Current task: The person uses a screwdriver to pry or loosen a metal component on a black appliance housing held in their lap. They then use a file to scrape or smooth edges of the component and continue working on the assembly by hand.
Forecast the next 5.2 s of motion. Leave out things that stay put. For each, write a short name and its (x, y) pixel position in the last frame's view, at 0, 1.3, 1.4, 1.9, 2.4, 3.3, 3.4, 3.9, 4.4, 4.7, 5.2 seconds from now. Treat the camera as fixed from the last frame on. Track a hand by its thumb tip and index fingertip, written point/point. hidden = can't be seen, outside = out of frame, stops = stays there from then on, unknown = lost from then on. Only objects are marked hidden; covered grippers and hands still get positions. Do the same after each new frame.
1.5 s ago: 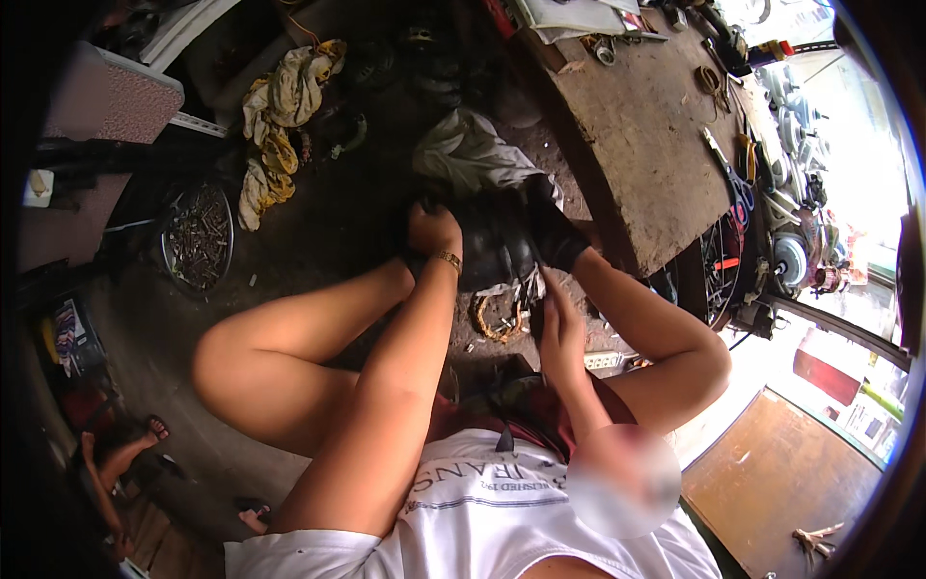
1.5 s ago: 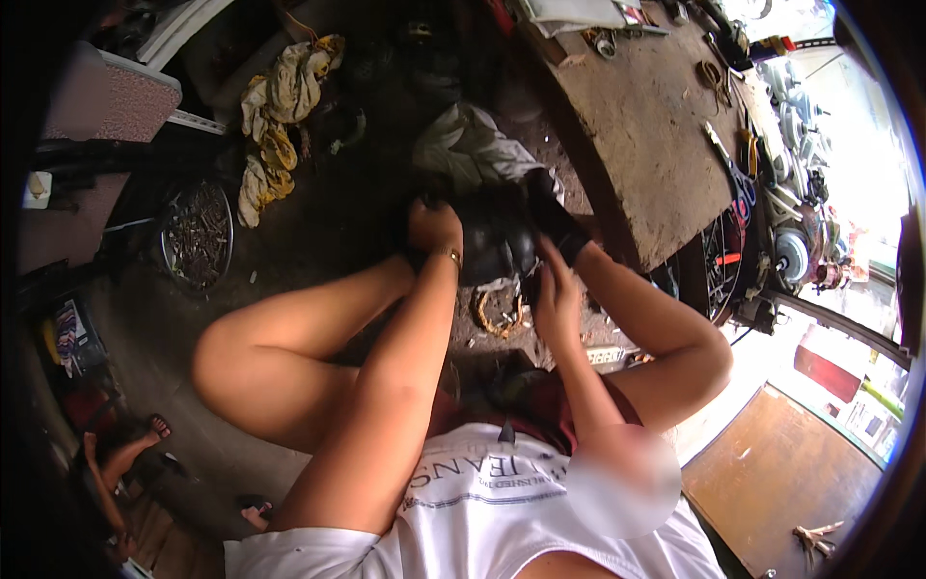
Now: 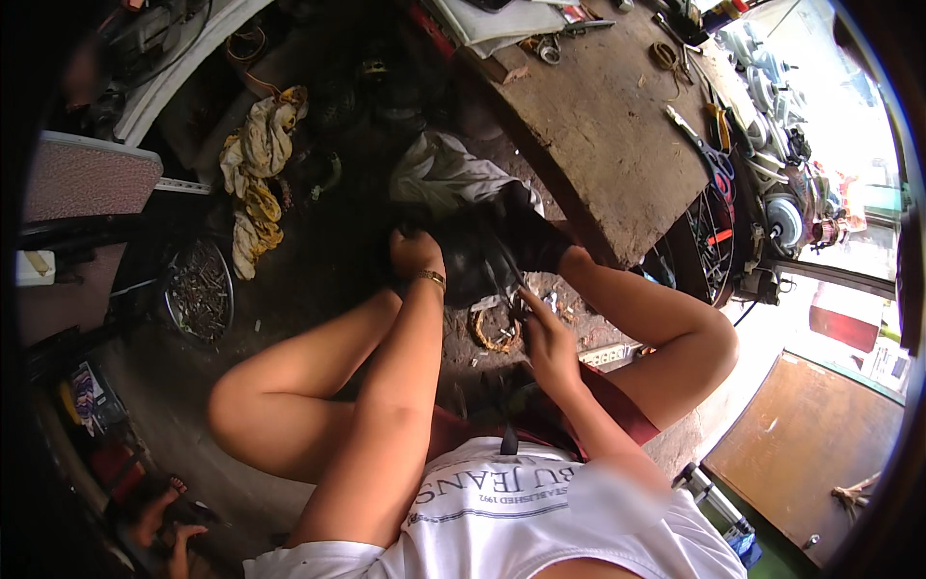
hacksaw with dark handle: (506, 263) (513, 277) (500, 249) (475, 198) (472, 213) (513, 283) (506, 254) (482, 208) (494, 242) (496, 232) (506, 259)
right hand: (530, 324)/(523, 295) (536, 337)/(531, 302) (526, 311)/(520, 279) (497, 247)/(491, 223) (506, 269)/(501, 246) (539, 348)/(529, 317) (529, 312)/(520, 284) (508, 262)/(500, 237) (518, 293)/(509, 269) (523, 295)/(515, 269) (528, 317)/(518, 293)

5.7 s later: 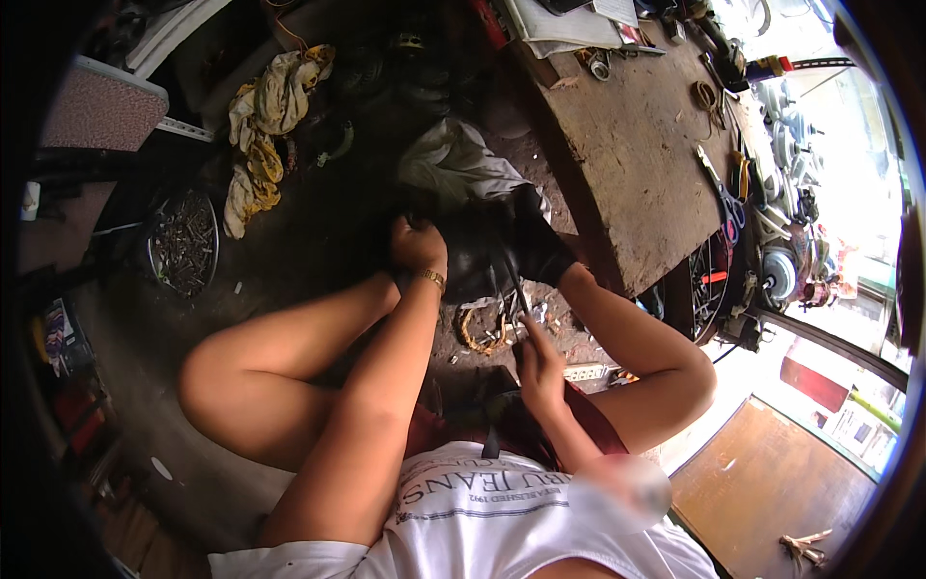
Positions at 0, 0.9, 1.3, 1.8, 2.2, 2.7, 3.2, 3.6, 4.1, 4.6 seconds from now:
hacksaw with dark handle: (515, 285) (486, 215) (481, 195) (497, 247) (509, 269) (514, 296) (506, 256) (493, 248) (504, 234) (487, 239)
right hand: (525, 346)/(522, 317) (504, 285)/(499, 258) (499, 250)/(494, 231) (507, 300)/(503, 272) (524, 329)/(518, 300) (531, 355)/(525, 327) (520, 319)/(518, 287) (509, 312)/(505, 280) (523, 300)/(518, 275) (505, 302)/(506, 266)

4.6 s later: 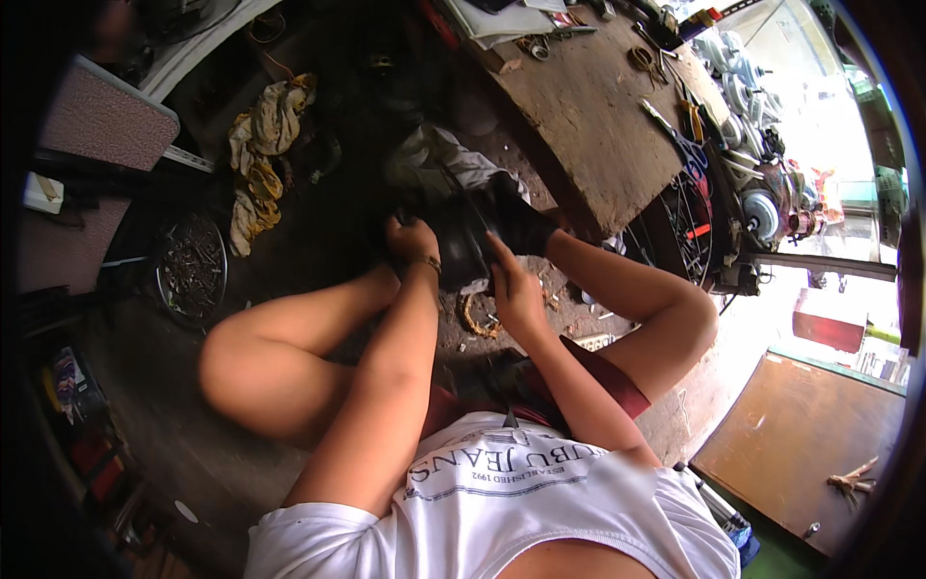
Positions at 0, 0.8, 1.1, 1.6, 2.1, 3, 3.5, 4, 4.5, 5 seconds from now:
hacksaw with dark handle: (476, 210) (492, 214) (499, 232) (487, 228) (468, 200) (475, 200) (495, 249) (504, 242) (472, 256) (466, 239)
left hand: (410, 219)/(401, 208) (409, 222)/(401, 214) (407, 218)/(399, 211) (410, 221)/(403, 213) (416, 214)/(403, 207) (414, 217)/(402, 206) (415, 220)/(405, 208) (411, 222)/(401, 211) (411, 239)/(398, 229) (406, 240)/(398, 229)
right hand: (500, 264)/(496, 232) (508, 271)/(506, 241) (523, 285)/(519, 256) (511, 285)/(505, 252) (493, 257)/(484, 219) (500, 250)/(495, 219) (515, 306)/(511, 275) (525, 303)/(525, 266) (487, 329)/(478, 289) (483, 299)/(473, 271)

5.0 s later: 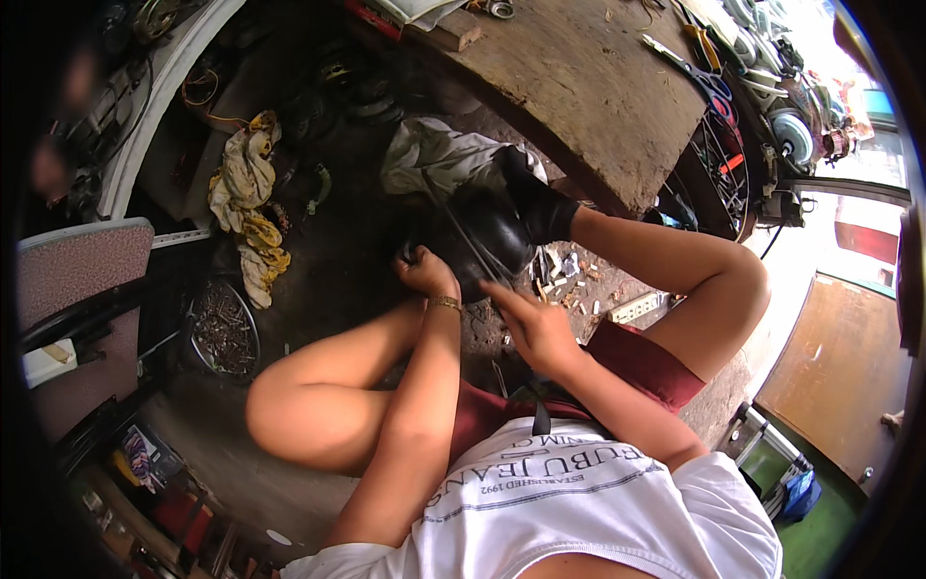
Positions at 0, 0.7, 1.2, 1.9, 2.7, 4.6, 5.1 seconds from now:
hacksaw with dark handle: (473, 252) (471, 246) (473, 237) (496, 244) (483, 250) (660, 109) (653, 103)
left hand: (418, 251)/(406, 241) (412, 252)/(397, 249) (415, 256)/(406, 239) (420, 249)/(411, 232) (424, 245)/(420, 235) (365, 226)/(353, 212) (387, 224)/(376, 207)
right hand: (507, 313)/(489, 286) (498, 309)/(488, 275) (502, 304)/(492, 266) (543, 303)/(527, 270) (532, 293)/(510, 263) (651, 157)/(651, 130) (587, 166)/(610, 120)

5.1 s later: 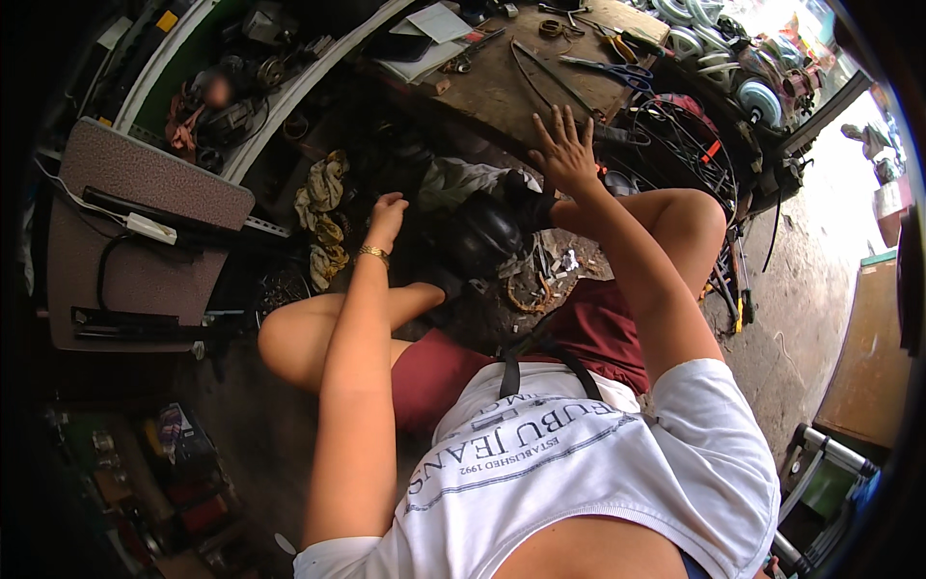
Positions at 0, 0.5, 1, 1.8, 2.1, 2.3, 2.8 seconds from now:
black rounded compressor housing: (477, 236) (481, 239) (482, 251) (479, 260) (487, 256) (500, 254) (500, 255)
left hand: (406, 203)/(403, 198) (437, 228)/(418, 238) (422, 231)/(436, 242) (429, 255)/(428, 254) (450, 259)/(441, 252) (474, 259)/(457, 248) (468, 253)/(459, 253)
right hand: (532, 151)/(536, 114) (514, 146)/(518, 108) (522, 145)/(522, 109) (520, 147)/(521, 111) stops

